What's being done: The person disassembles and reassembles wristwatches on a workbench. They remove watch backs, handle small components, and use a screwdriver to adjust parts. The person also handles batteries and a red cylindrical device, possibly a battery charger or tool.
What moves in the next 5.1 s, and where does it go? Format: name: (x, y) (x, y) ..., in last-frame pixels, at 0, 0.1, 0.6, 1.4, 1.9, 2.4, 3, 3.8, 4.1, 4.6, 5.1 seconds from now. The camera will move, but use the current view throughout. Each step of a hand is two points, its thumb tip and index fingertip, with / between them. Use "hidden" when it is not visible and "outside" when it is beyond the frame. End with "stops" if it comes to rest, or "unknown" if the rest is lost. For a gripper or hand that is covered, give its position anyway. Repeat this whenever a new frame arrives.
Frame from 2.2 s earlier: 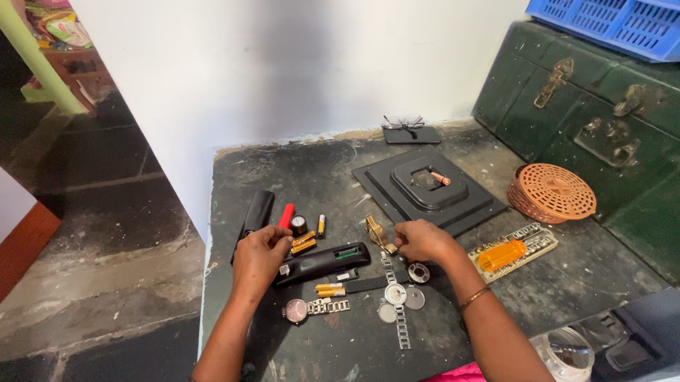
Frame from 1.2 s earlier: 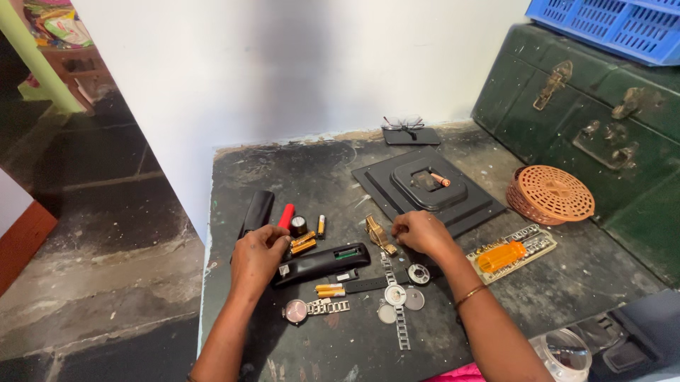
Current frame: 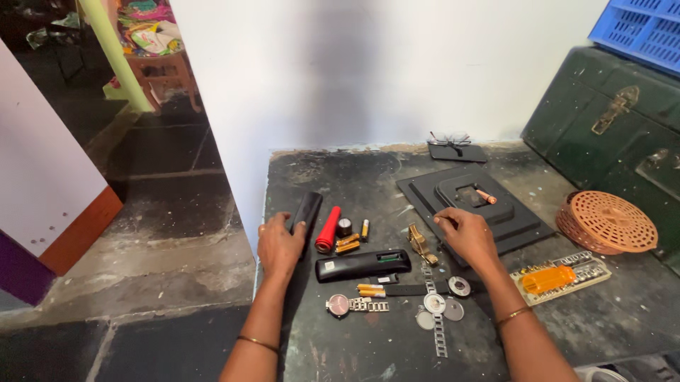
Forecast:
red flashlight body: (328, 230) (328, 230) (329, 224) (324, 212) (335, 209) (301, 209) (341, 225) (343, 228) stops
gold AA battery: (347, 247) (347, 247) (347, 247) (347, 247) (347, 247) (352, 246) (356, 245) (375, 209) (365, 212) (359, 221) (357, 222)
left hand: (300, 223)/(286, 216) (303, 222)/(291, 215) (338, 235)/(324, 227) (323, 217)/(313, 203) (331, 213)/(317, 195) (305, 201)/(292, 180) (355, 233)/(348, 206) (357, 238)/(351, 210) (354, 239)/(345, 213) stops
right hand: (438, 219)/(438, 217) (430, 219)/(429, 218) (367, 221)/(367, 217) (360, 249)/(351, 241) (360, 249)/(357, 242) (365, 247)/(367, 242) (366, 248)/(361, 240) (378, 215)/(373, 206) (376, 219)/(369, 206) (370, 225)/(366, 217) (367, 224)/(367, 219)

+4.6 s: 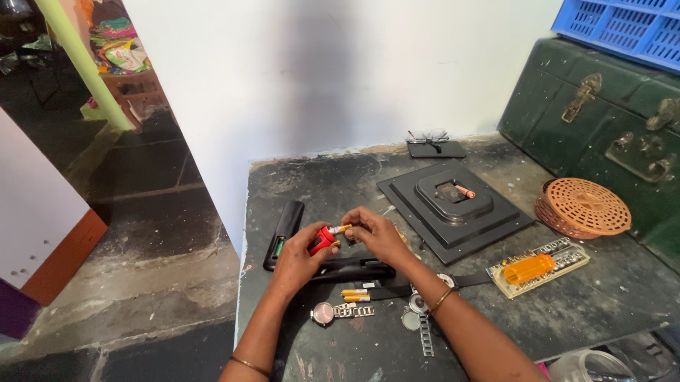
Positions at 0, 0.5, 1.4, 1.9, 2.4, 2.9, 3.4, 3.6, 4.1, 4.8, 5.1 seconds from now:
gold AA battery: (336, 244) (336, 244) (336, 244) (336, 244) (334, 246) (332, 249) (337, 250) (340, 243) (350, 223) (335, 232) (333, 232)
left hand: (337, 250)/(325, 225) (335, 251)/(326, 224) (336, 257)/(328, 228) (331, 254)/(323, 225) (323, 248)/(312, 220) (325, 251)/(316, 223) (328, 254)/(319, 224) (328, 255)/(319, 225) (333, 255)/(325, 227) stops
right hand: (350, 232)/(346, 224) (347, 231)/(346, 226) (342, 237)/(343, 232) (341, 238)/(337, 235) (342, 252)/(329, 246) (344, 256)/(348, 249) (347, 251)/(341, 238) (355, 245)/(340, 237) (347, 233)/(344, 223) (341, 233)/(335, 223) (338, 235)/(337, 230)

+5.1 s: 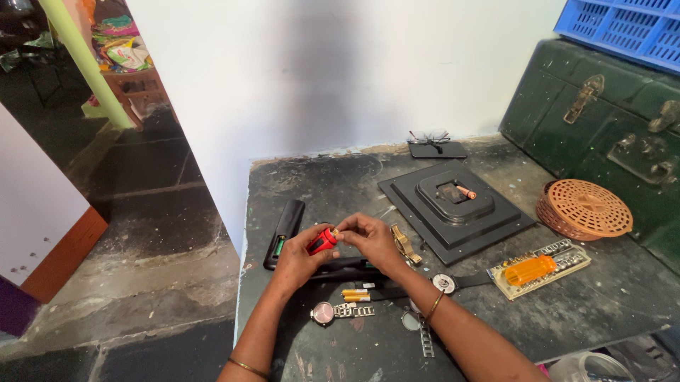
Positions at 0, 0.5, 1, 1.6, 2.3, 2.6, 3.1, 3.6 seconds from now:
red flashlight body: (322, 242) (318, 240) (307, 233) (306, 229) (329, 246) stops
gold AA battery: (335, 231) (331, 231) (315, 223) hidden hidden hidden hidden hidden
black flashlight cap: (327, 231) (327, 231) (327, 231) (326, 224) (356, 229) stops
left hand: (338, 255)/(330, 227) (334, 254)/(326, 226) (323, 240)/(310, 215) (320, 237)/(308, 213) (344, 254)/(327, 234) stops
right hand: (339, 234)/(339, 230) (343, 234)/(334, 229) (349, 234)/(344, 222) (324, 234)/(322, 216) (371, 218)/(353, 218) (366, 224)/(352, 219) (363, 229)/(352, 219) (361, 232)/(351, 220)

